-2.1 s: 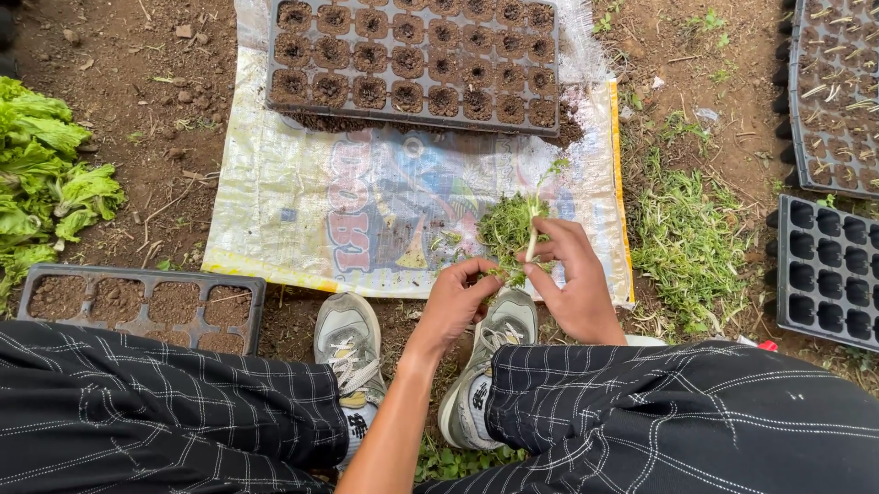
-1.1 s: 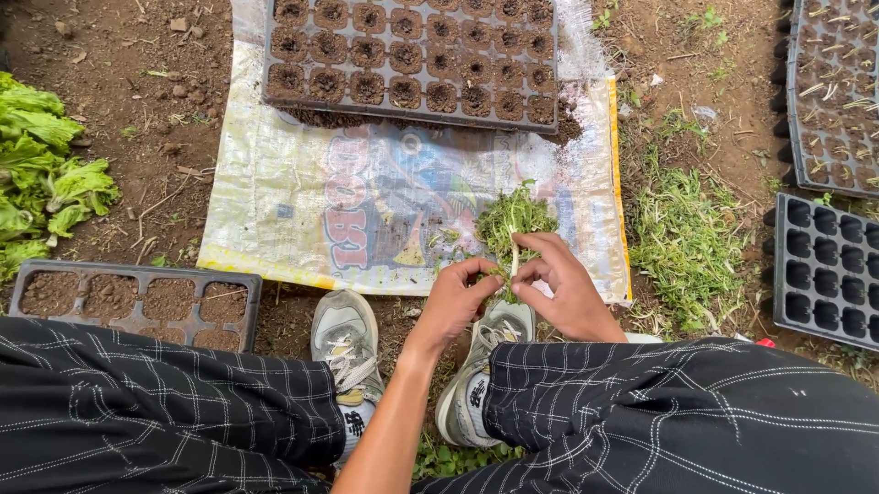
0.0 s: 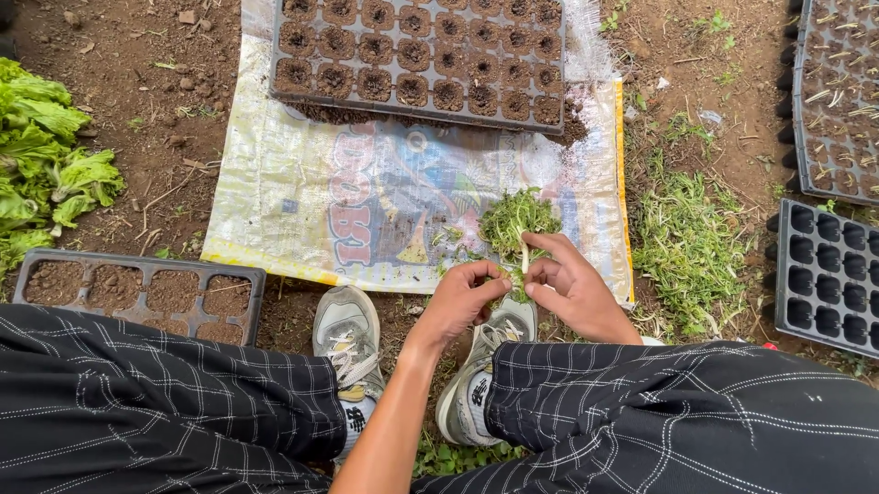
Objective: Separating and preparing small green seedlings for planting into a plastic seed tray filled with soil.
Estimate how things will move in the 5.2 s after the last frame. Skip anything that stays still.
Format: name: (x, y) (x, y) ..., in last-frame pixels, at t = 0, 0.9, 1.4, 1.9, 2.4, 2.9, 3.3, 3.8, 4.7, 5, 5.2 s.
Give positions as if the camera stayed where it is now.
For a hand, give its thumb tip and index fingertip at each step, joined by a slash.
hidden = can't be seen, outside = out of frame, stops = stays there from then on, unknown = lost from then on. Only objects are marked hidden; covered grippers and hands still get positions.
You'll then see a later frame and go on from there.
green seedling with pale stem: (525, 254) (524, 255) (521, 257) (517, 259) (559, 224) (590, 206) (618, 228) (581, 256) (591, 253) (532, 251) (510, 244)
left hand: (509, 283)/(501, 288) (512, 289)/(502, 296) (510, 293)/(502, 297) (505, 296)/(502, 300) (476, 271)/(472, 281) (468, 267)/(468, 277) (518, 230)/(519, 241) (451, 263)/(467, 239) (507, 172)/(497, 146) (506, 249)/(505, 254) (519, 255)/(508, 258)
right hand: (530, 289)/(523, 236) (528, 290)/(524, 234) (526, 290)/(521, 237) (523, 291)/(517, 239) (556, 253)/(564, 207) (579, 223)/(600, 188) (617, 253)/(630, 225) (602, 261)/(588, 248) (598, 281)/(604, 267) (543, 273)/(545, 261) (523, 262)/(524, 248)

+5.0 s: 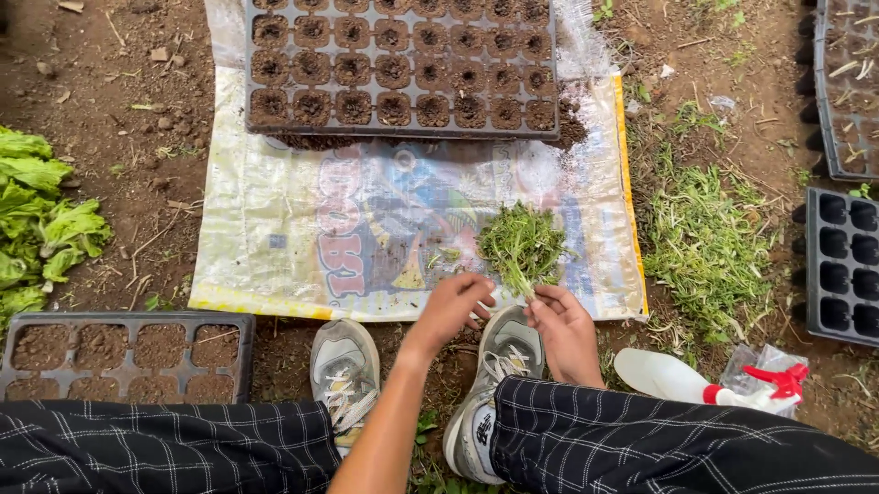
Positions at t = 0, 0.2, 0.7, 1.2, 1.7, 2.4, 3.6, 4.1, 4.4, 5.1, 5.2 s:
green seedling with pale stem: (521, 280) (494, 279) (485, 276) (495, 273) (503, 282) (511, 281) (470, 272) (495, 281) (548, 255) hidden hidden
small green sprig: hidden hidden hidden hidden hidden (467, 283) (467, 283) (467, 283) (467, 283) (447, 276) (452, 276)
left hand: (490, 285)/(492, 286) (502, 295)/(494, 292) (483, 285)/(480, 299) (496, 287)/(496, 293) (498, 297)/(500, 305) (502, 295)/(511, 302) (469, 288)/(484, 286) (489, 298)/(483, 282) (443, 286)/(438, 272) (437, 306)/(435, 302) (442, 300)/(436, 295)
right hand: (533, 304)/(536, 289) (510, 297)/(511, 279) (497, 298)/(498, 286) (504, 293)/(507, 284) (511, 297)/(512, 290) (516, 295)/(516, 292) (551, 269)/(554, 263) (499, 300)/(494, 296) (555, 258)/(556, 256) (470, 279)/(472, 271) (473, 284)/(478, 277)

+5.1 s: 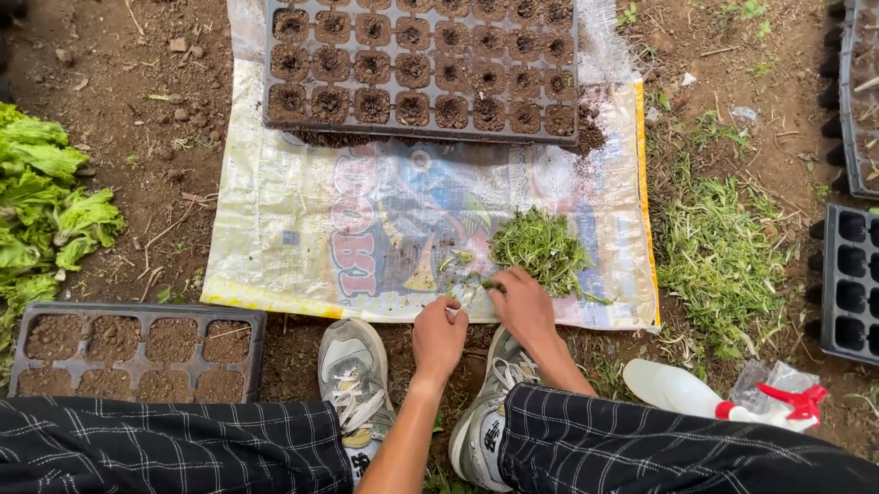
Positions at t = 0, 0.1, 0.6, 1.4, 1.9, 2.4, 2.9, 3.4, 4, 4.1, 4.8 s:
small green sprig: (470, 284) (475, 285) (527, 296) (516, 295) (478, 291) (455, 289) (456, 292) (456, 290) (550, 303) (548, 299) (536, 287)
left hand: (458, 314)/(455, 309) (464, 309)/(457, 303) (521, 301)/(523, 300) (514, 306)/(514, 310) (469, 294)/(472, 290) (445, 299)/(446, 296) (443, 297)/(443, 298) (449, 303)/(449, 308) (544, 319)/(550, 319) (542, 313)/(547, 316) (527, 302)/(547, 307)
right hand: (492, 287)/(494, 279) (496, 293)/(501, 286) (537, 301)/(532, 297) (535, 302)/(533, 293) (569, 262)/(576, 258) (475, 289)/(487, 284) (519, 298)/(519, 292) (609, 361)/(615, 360) (555, 314)/(550, 312) (557, 307)/(551, 307) (548, 297)/(543, 291)

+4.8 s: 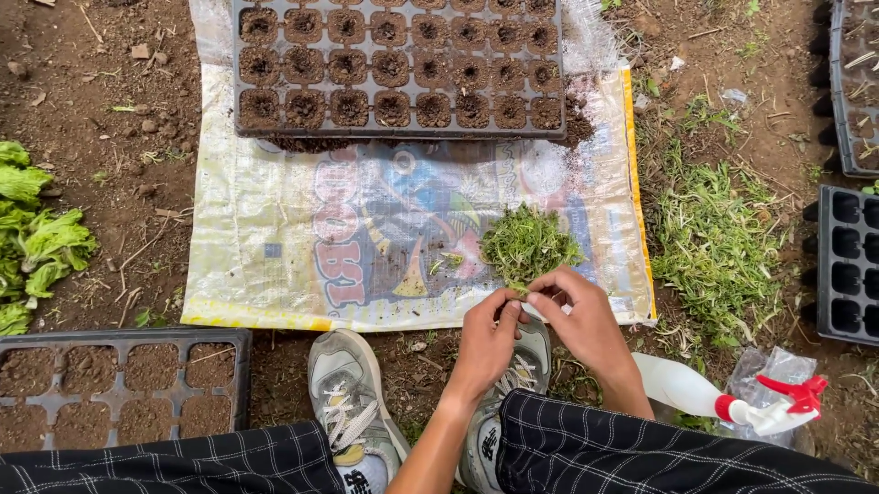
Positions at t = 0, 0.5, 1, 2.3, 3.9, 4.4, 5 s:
small green sprig: (519, 290) (440, 272) (430, 256) hidden hidden hidden hidden
handful of green seedlings: hidden hidden hidden hidden (708, 243) (705, 246) (735, 189)
left hand: (511, 304)/(532, 308) (431, 275)/(432, 269) (417, 274)/(414, 268) (497, 273)/(491, 286) unknown
right hand: (533, 297)/(527, 291) (487, 273)/(486, 265) (452, 249)/(452, 251) (497, 272)/(493, 263) (674, 254)/(695, 240) (684, 257)/(693, 248) (764, 203)/(759, 196)

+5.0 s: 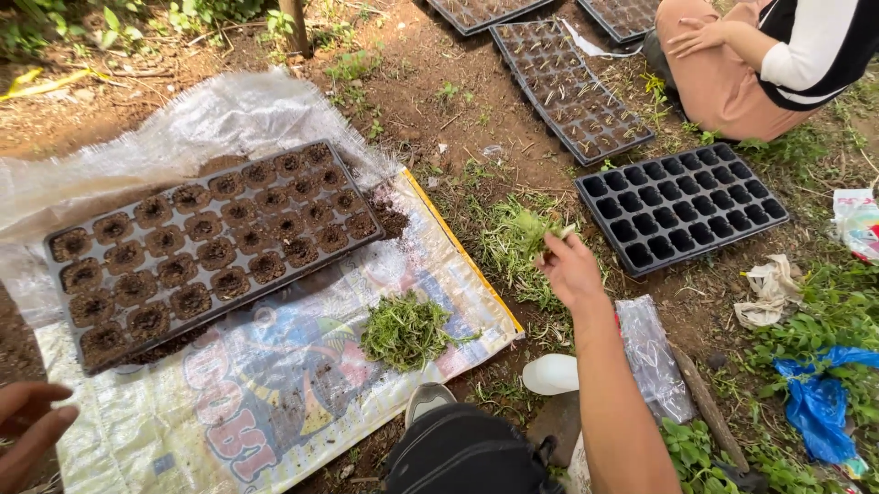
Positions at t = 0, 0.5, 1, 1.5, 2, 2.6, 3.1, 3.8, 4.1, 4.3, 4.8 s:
handful of green seedlings: (529, 233) (417, 304) (364, 406) (352, 409) (343, 417) (349, 403) (356, 405) (334, 415) (355, 405) (380, 404) (354, 419)
leafy green seedling: hidden hidden hidden hidden hidden hidden (348, 396) (372, 337) (363, 357) (357, 353) (357, 393)
left hand: (72, 417)/(65, 398) (229, 347)/(320, 316) (325, 356)/(390, 358) (323, 367)/(366, 352) (317, 379)/(367, 360) (352, 377)/(360, 361) (383, 390)/(380, 351) (337, 386)/(363, 356) (372, 383)/(373, 357) (408, 403)/(415, 386) (369, 394)/(389, 394)
right hand: (550, 236)/(547, 232) (443, 300)/(441, 288) (391, 412)/(361, 378) (363, 374)/(359, 374) (381, 390)/(372, 382) (399, 361)/(389, 359) (390, 372)/(379, 379) (425, 322)/(412, 318) (415, 336)/(396, 332) (410, 341)/(389, 326) (396, 379)/(385, 376)

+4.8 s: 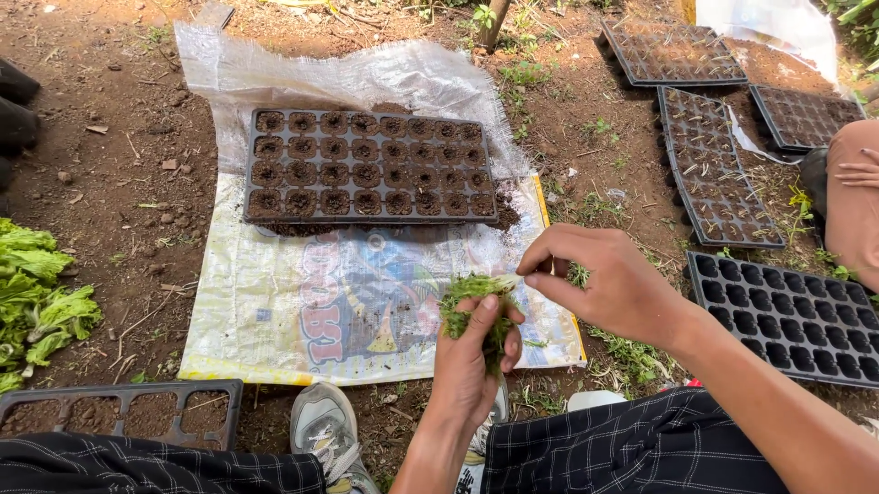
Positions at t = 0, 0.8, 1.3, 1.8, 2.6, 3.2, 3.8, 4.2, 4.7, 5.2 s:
handful of green seedlings: (474, 313) (465, 312) (469, 316) (462, 316) (472, 316) (468, 313) (468, 308) (461, 309) (460, 313) (410, 314)
leafy green seedling: (497, 284) (492, 289) (481, 272) (479, 271) (483, 278) (490, 274) (495, 266) (490, 259) (543, 221) (509, 280)
left hand: (491, 298)/(501, 307) (496, 298)/(498, 307) (507, 304)/(507, 297) (499, 298)/(499, 297) (509, 304)/(506, 305) (507, 304)/(507, 306) (508, 290)/(513, 304) (507, 297)/(510, 312) (498, 303)/(501, 306) (439, 301)/(445, 305)
right hand: (531, 282)/(525, 276) (523, 300)/(518, 290) (512, 294)/(508, 288) (516, 286)/(510, 281) (516, 296)/(514, 290) (516, 299)/(507, 292) (518, 282)/(506, 278) (515, 266)/(504, 267) (565, 244)/(559, 237) (518, 293)/(510, 288)

